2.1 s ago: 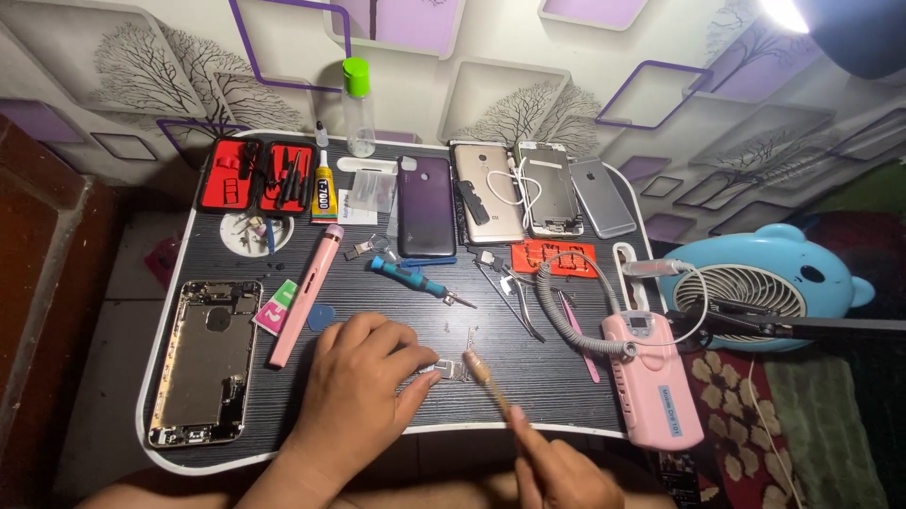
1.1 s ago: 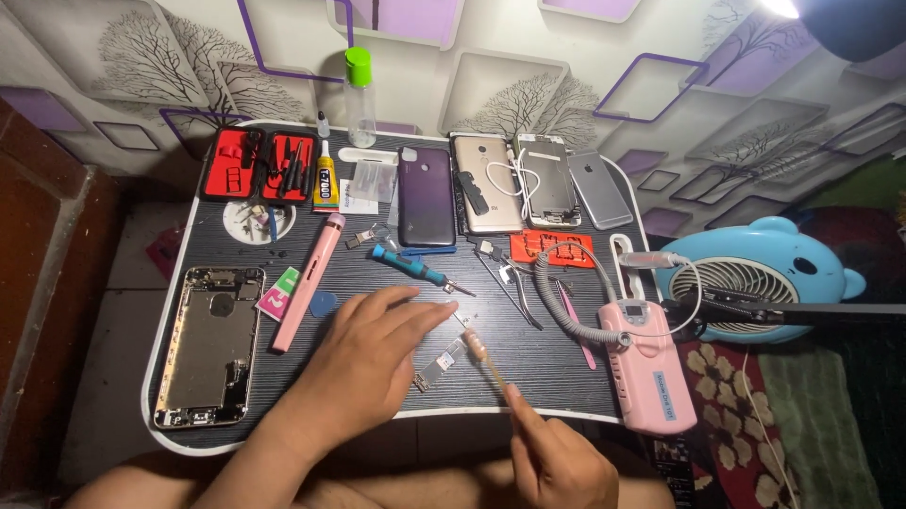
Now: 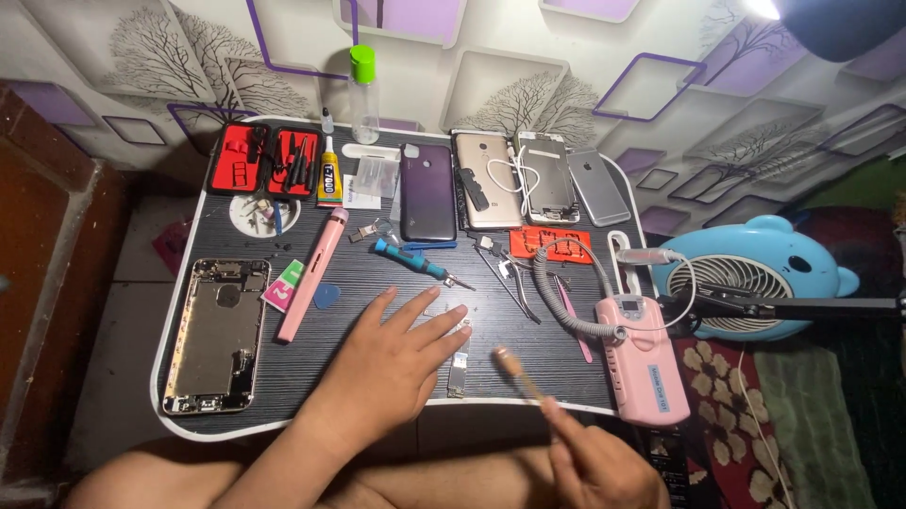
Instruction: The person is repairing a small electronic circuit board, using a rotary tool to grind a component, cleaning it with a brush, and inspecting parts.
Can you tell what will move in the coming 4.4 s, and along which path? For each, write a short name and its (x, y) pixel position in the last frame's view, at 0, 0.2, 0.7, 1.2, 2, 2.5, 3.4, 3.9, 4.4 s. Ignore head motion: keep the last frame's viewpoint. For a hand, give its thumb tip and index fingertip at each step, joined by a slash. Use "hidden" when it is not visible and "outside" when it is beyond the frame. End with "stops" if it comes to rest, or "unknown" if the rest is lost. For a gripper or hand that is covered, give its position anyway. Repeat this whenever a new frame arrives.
orange toothbrush: (535, 396) (536, 369) (488, 337) (498, 332) (537, 390) (526, 370) (429, 410) (527, 359) (529, 362)
phone circuit board: (459, 362) (463, 360) (462, 338) (443, 341) (439, 323) stops
clear bottle with green cap: (364, 96) (364, 96) (364, 96) (364, 96) (364, 96) (419, 144) (371, 391) (365, 85) (374, 91)
left hand: (438, 370)/(468, 334) (434, 368)/(464, 329) (375, 301)/(384, 266) (458, 353)/(435, 316) (388, 97)/(335, 34) (433, 158)/(446, 83) (388, 402)/(398, 377) (367, 74)/(374, 30) (393, 83)/(371, 32)
right hand: (559, 436)/(548, 405) (535, 408)/(543, 421) (482, 371)/(506, 391) (456, 369)/(490, 396) (530, 398)/(520, 380) (511, 415)/(508, 372) (454, 450)/(430, 407) (523, 408)/(535, 363) (521, 396)/(527, 374)

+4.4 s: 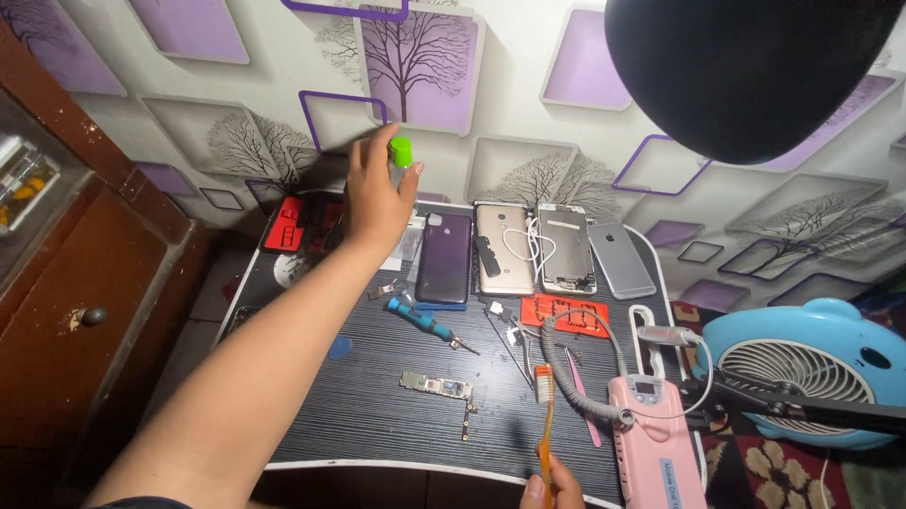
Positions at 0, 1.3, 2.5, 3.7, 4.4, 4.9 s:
orange toothbrush: (545, 438) (556, 377) (411, 449) (464, 406) (466, 411) (485, 421)
phone circuit board: (437, 386) (420, 399) (390, 387) (390, 390) (411, 383) (402, 378)
left hand: (415, 165)/(396, 126) (343, 338)/(442, 343) (311, 351)/(402, 344) (366, 364)/(410, 342) (409, 378)/(424, 336) (399, 374)/(413, 330)
right hand: (532, 476)/(543, 452) (483, 409)/(522, 420) (444, 490)/(420, 452) (485, 463)/(474, 415) (482, 460)/(473, 413) (501, 473)/(492, 434)

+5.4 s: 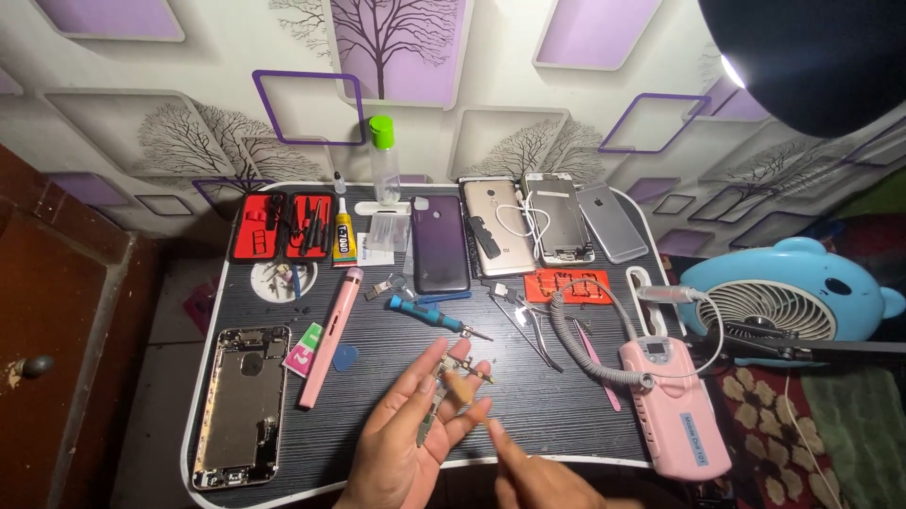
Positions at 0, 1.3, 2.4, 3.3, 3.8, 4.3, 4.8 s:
orange toothbrush: (486, 420) (478, 422) (517, 405) (479, 400) (507, 422) (447, 486) (464, 433)
phone circuit board: (436, 397) (438, 412) (416, 393) (431, 404) (430, 407) (427, 414) (421, 411)
left hand: (431, 382)/(445, 341) (348, 364)/(454, 349) (405, 380)/(407, 331) (422, 377)/(434, 345) (422, 381)/(430, 342) (308, 380)/(432, 348) (335, 372)/(425, 348)
right hand: (509, 481)/(499, 424) (506, 473)/(491, 430) (528, 444)/(530, 415) (505, 448)/(491, 407) (531, 472)/(519, 438) outside/(467, 481) (490, 474)/(472, 436)

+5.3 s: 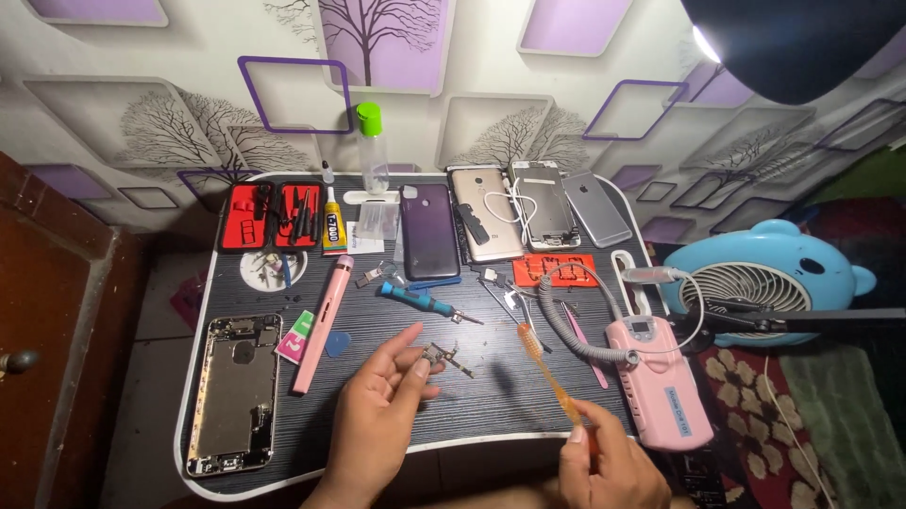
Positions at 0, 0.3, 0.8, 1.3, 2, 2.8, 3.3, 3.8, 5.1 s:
orange toothbrush: (553, 385) (578, 382) (540, 326) (449, 233) (429, 225) stops
phone circuit board: (432, 359) (468, 364) (460, 376) (453, 366) (467, 365) (457, 366) stops
tiny dropper bottle with dark cap: (327, 174) (327, 174) (327, 174) (327, 174) (327, 174) (443, 330) (482, 393) (477, 360) (453, 357)
left hand: (423, 367)/(421, 328) (468, 371)/(478, 348) (464, 402)/(460, 360) (418, 373)/(425, 372) (421, 362)/(394, 382) (403, 361)/(398, 318) (478, 402)/(479, 392) (422, 388)/(414, 315) (431, 399)/(418, 348)
right hand: (584, 435)/(577, 405) (602, 424)/(599, 399) (567, 379)/(556, 345) (461, 274)/(453, 248) (370, 198)/(374, 194) (443, 342)/(466, 337) (483, 406)/(486, 391) (486, 380)/(474, 361) (468, 366)/(456, 356)

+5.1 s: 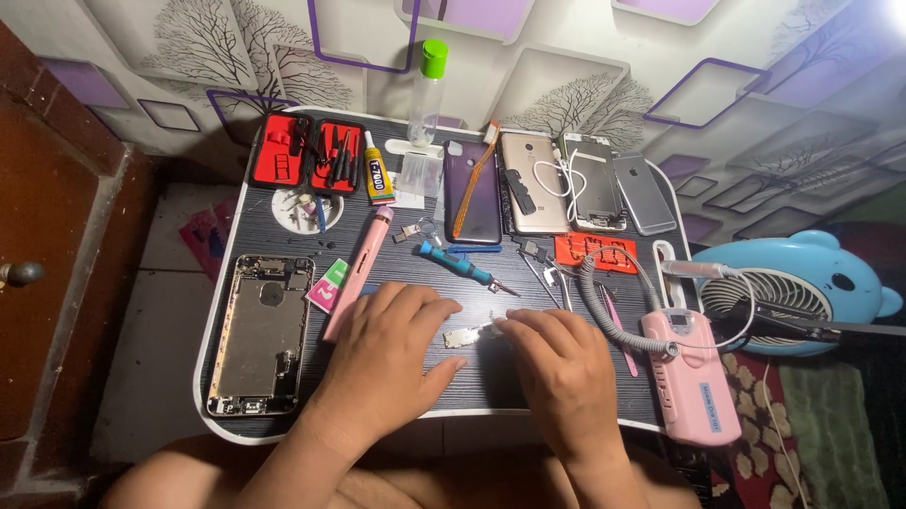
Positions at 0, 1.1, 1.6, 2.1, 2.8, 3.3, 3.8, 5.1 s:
tiny dropper bottle with dark cap: (498, 324) (503, 328) (515, 322) (524, 319) (557, 363) (477, 335) (382, 112) (463, 206)
left hand: (465, 364)/(457, 310) (467, 350)/(458, 323) (468, 348)/(458, 324) (466, 348)/(458, 323) (487, 351)/(476, 319) (481, 337)/(485, 314) (387, 110)/(386, 103) outside/(504, 423)
right hand: (511, 335)/(500, 323) (516, 343)/(498, 334) (531, 331)/(518, 323) (541, 327)/(528, 318) (557, 377)/(563, 357) (471, 351)/(470, 336) (560, 325)/(557, 300) outside

